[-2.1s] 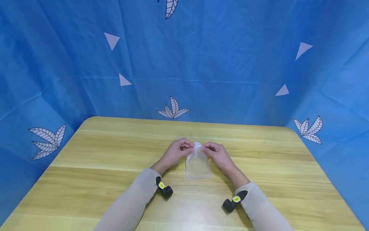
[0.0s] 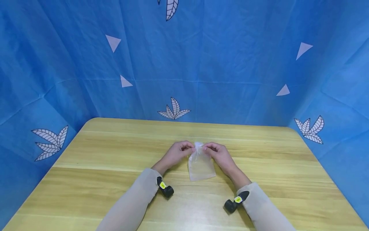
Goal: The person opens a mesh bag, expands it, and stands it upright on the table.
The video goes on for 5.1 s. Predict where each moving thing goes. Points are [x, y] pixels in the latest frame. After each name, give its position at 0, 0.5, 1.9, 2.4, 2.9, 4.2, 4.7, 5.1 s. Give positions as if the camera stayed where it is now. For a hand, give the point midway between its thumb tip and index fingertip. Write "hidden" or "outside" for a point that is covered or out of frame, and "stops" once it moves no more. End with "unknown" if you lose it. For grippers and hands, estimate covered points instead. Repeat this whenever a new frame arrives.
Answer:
left hand: [197, 149] [197, 150] [193, 145] [194, 146] [191, 144] stops

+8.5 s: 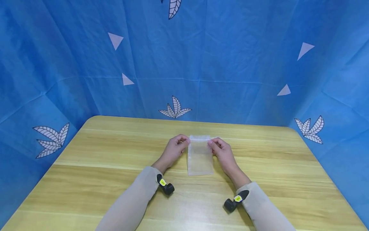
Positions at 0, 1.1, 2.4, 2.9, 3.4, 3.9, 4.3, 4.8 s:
white mesh drawstring bag: [200, 156] [200, 155] [200, 155] [199, 155] [200, 160] [200, 163] [204, 168] [201, 166]
left hand: [191, 140] [192, 139] [191, 136] [191, 135] [193, 140] [196, 143] [198, 149] [195, 148]

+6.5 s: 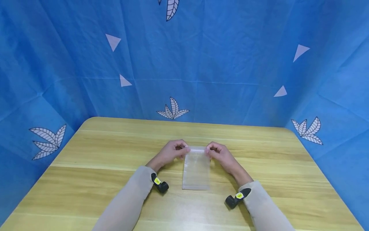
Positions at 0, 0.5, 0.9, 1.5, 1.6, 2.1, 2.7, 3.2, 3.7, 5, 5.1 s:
white mesh drawstring bag: [197, 168] [196, 165] [195, 164] [198, 161] [197, 161] [198, 161] [197, 159] [197, 156] [196, 153] [198, 147] [199, 147]
right hand: [207, 151] [207, 148] [208, 145] [209, 144] stops

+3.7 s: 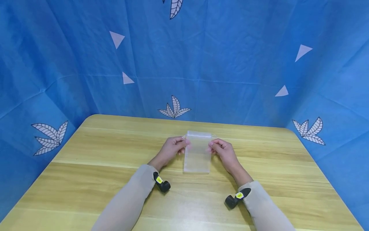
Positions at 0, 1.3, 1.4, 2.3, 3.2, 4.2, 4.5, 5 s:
white mesh drawstring bag: [198, 152] [200, 146] [201, 146] [199, 145] [201, 140] [203, 134] [204, 132] [203, 139]
left hand: [191, 143] [193, 145] [193, 146] [192, 143] [195, 140] [195, 131] stops
right hand: [211, 144] [211, 142] [211, 142] [209, 143] [211, 140] [214, 135] [216, 129] [213, 134]

